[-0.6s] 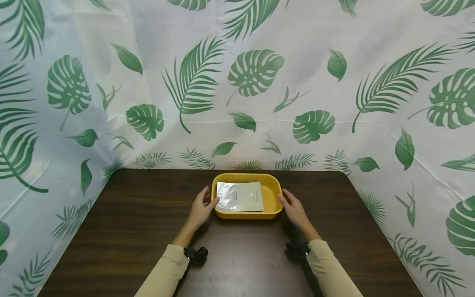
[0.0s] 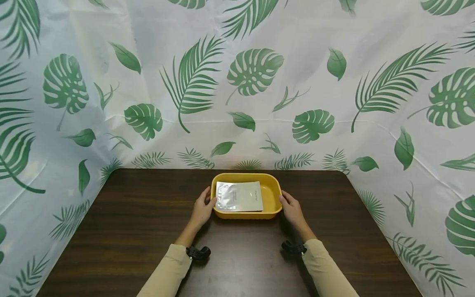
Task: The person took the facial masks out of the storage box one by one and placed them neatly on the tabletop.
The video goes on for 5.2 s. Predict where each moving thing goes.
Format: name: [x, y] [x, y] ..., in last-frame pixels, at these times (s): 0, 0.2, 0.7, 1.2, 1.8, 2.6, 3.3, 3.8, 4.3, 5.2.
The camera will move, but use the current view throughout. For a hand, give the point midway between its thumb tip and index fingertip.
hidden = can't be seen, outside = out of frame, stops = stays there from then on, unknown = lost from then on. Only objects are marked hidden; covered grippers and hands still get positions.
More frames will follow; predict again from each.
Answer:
yellow plastic storage box: [246, 196] [247, 196] [245, 197] [234, 200] [215, 201] [202, 202] stops
pale green and silver facial mask packet: [239, 196] [239, 196] [237, 198] [226, 201] [209, 202] [196, 203] stops
left hand: [221, 191] [222, 191] [219, 193] [207, 195] [189, 197] [175, 197] stops
right hand: [288, 192] [288, 192] [286, 193] [275, 196] [257, 196] [245, 198] [245, 198] [250, 198] [251, 196] [241, 181]

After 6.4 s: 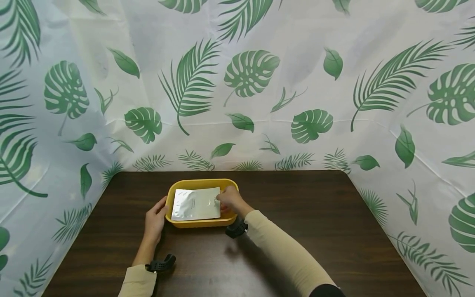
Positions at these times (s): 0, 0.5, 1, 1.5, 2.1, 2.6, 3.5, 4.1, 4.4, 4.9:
pale green and silver facial mask packet: [197, 204] [196, 204] [195, 203] [197, 199] [206, 193] [216, 190] [238, 180] [255, 176] [260, 176] [262, 179]
right hand: [226, 200] [225, 198] [222, 199] [223, 192] [234, 188] [244, 184] [266, 178] [282, 174] [286, 176] [288, 177]

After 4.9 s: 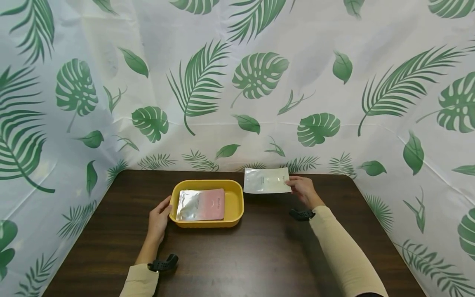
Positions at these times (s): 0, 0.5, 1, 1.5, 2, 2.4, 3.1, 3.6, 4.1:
right hand: [293, 180] [291, 182] [288, 184] [290, 186] [293, 189] [296, 188] [280, 185] [263, 181] [245, 183]

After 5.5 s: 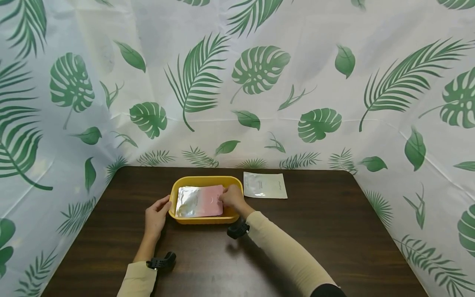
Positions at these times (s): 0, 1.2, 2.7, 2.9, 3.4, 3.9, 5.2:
pink and silver facial mask packet: [200, 201] [202, 199] [218, 190] [223, 187] [237, 179] [256, 175] [298, 177]
right hand: [228, 199] [227, 195] [243, 183] [248, 181] [264, 175] [283, 171] [324, 176]

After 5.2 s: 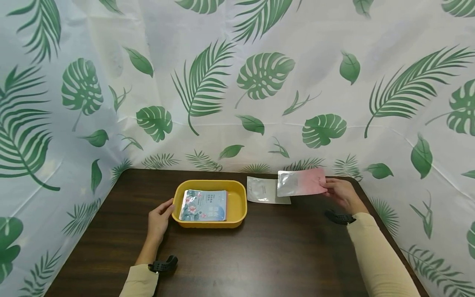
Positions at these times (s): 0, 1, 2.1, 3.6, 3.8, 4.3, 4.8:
pink and silver facial mask packet: [302, 182] [313, 190] [313, 194] stops
right hand: [328, 181] [338, 189] [344, 197] [317, 181] [309, 180] [291, 178] [277, 176]

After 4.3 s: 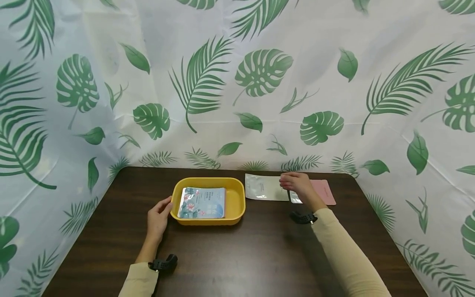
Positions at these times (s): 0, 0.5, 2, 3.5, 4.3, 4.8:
right hand: [289, 175] [275, 173] [236, 188] [229, 202] [224, 199] [226, 195]

